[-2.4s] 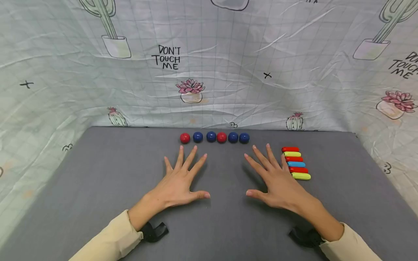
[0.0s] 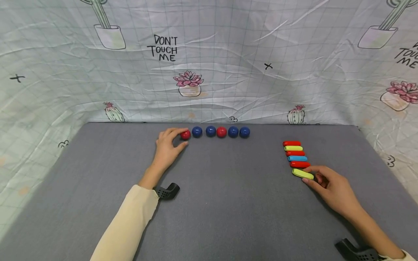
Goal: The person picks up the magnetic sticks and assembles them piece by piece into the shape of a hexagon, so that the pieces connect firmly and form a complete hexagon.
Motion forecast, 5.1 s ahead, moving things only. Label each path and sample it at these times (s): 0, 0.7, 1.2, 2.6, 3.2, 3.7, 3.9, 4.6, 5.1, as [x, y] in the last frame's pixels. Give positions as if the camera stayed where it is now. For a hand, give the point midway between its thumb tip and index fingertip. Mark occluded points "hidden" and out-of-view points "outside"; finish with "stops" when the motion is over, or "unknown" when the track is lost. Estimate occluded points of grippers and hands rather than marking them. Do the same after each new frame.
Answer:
red magnetic ball: [185, 135] [184, 138] [182, 135] [209, 158] [212, 164] [214, 170] stops
yellow magnetic stick: [303, 174] [303, 174] [299, 170] [247, 159] [237, 166] [234, 171] [233, 172] stops
left hand: [186, 137] [186, 138] [184, 135] [211, 159] [215, 165] [218, 172] stops
right hand: [304, 178] [305, 177] [300, 173] [246, 162] [236, 168] [232, 173] stops

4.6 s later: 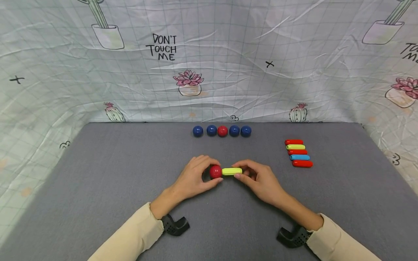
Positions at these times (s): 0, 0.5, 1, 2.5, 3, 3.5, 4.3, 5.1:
red magnetic ball: [216, 172] [215, 173] [213, 177] [209, 172] [209, 173] [209, 173] [205, 169] [203, 167]
yellow magnetic stick: [232, 171] [231, 171] [229, 174] [224, 168] [224, 168] [225, 168] [220, 163] [216, 159]
blue magnetic ball: [246, 131] [246, 131] [246, 131] [245, 131] [245, 132] [247, 135] [247, 132] [234, 149]
left hand: [220, 174] [221, 174] [223, 177] [222, 169] [222, 170] [222, 170] [218, 165] [214, 162]
right hand: [233, 173] [233, 172] [231, 174] [245, 130] [242, 133] [243, 134] [244, 131] [231, 151]

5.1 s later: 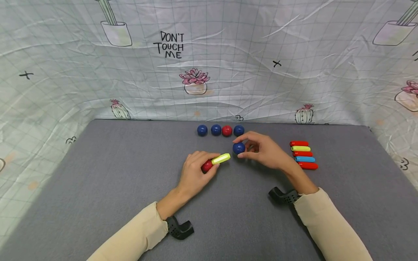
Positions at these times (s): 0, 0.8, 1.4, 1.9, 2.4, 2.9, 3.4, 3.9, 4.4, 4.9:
red magnetic ball: [207, 166] [207, 166] [208, 168] [209, 180] [209, 189] stops
yellow magnetic stick: [221, 159] [221, 159] [221, 160] [219, 167] [215, 173] stops
blue magnetic ball: [239, 149] [235, 153] [234, 151] [228, 155] [221, 158] [218, 158] [218, 158] [216, 157] stops
right hand: [236, 150] [231, 156] [231, 153] [227, 157] [223, 158] [222, 158] [249, 141] [293, 137] [307, 140] [304, 142]

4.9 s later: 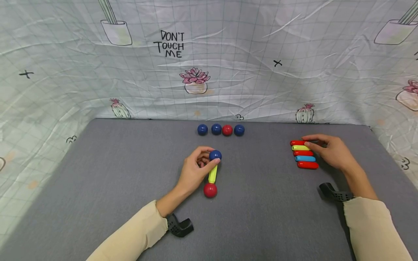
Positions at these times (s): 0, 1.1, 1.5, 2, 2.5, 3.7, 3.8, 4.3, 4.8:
red magnetic stick: [299, 143] [301, 137] [292, 133] [269, 135] [246, 137] [227, 152] stops
right hand: [304, 142] [303, 136] [294, 133] [272, 135] [249, 137] [229, 150] [229, 150] stops

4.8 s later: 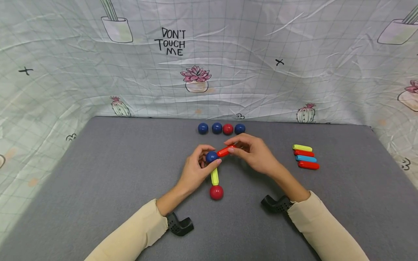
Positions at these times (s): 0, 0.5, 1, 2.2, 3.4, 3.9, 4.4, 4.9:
blue magnetic ball: [212, 157] [205, 163] stops
red magnetic stick: [225, 152] [218, 155] stops
blue magnetic ball: [240, 129] [240, 129] [240, 129] [240, 130] [244, 142] [243, 138] [241, 136] [238, 139]
right hand: [227, 148] [222, 151] [224, 149] [236, 130] [239, 142] [239, 137] [238, 133] [234, 139]

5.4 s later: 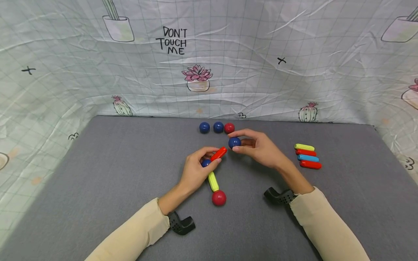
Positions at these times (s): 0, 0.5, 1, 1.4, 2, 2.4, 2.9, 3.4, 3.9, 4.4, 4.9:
red magnetic ball: [219, 198] [219, 198] [218, 198] [220, 200] [222, 201] [222, 203] [228, 206] [232, 208] [234, 209] stops
yellow magnetic stick: [213, 181] [213, 181] [213, 182] [214, 183] [215, 185] [214, 186] [217, 190] [220, 195] stops
blue magnetic ball: [206, 164] [205, 163] [206, 164] [207, 165] [206, 167] [205, 166] [209, 178] [208, 183] [208, 187] stops
red magnetic stick: [218, 154] [219, 154] [220, 155] [220, 156] [220, 158] [218, 159] [217, 164] [215, 169] [213, 171] stops
blue magnetic ball: [234, 143] [233, 145] [232, 146] [231, 145] [230, 147] [228, 148] [226, 150] [221, 152] [218, 155] stops
right hand: [231, 143] [229, 145] [228, 146] [227, 146] [226, 147] [225, 148] [225, 150] [222, 152] [224, 149] [262, 140] [290, 135]

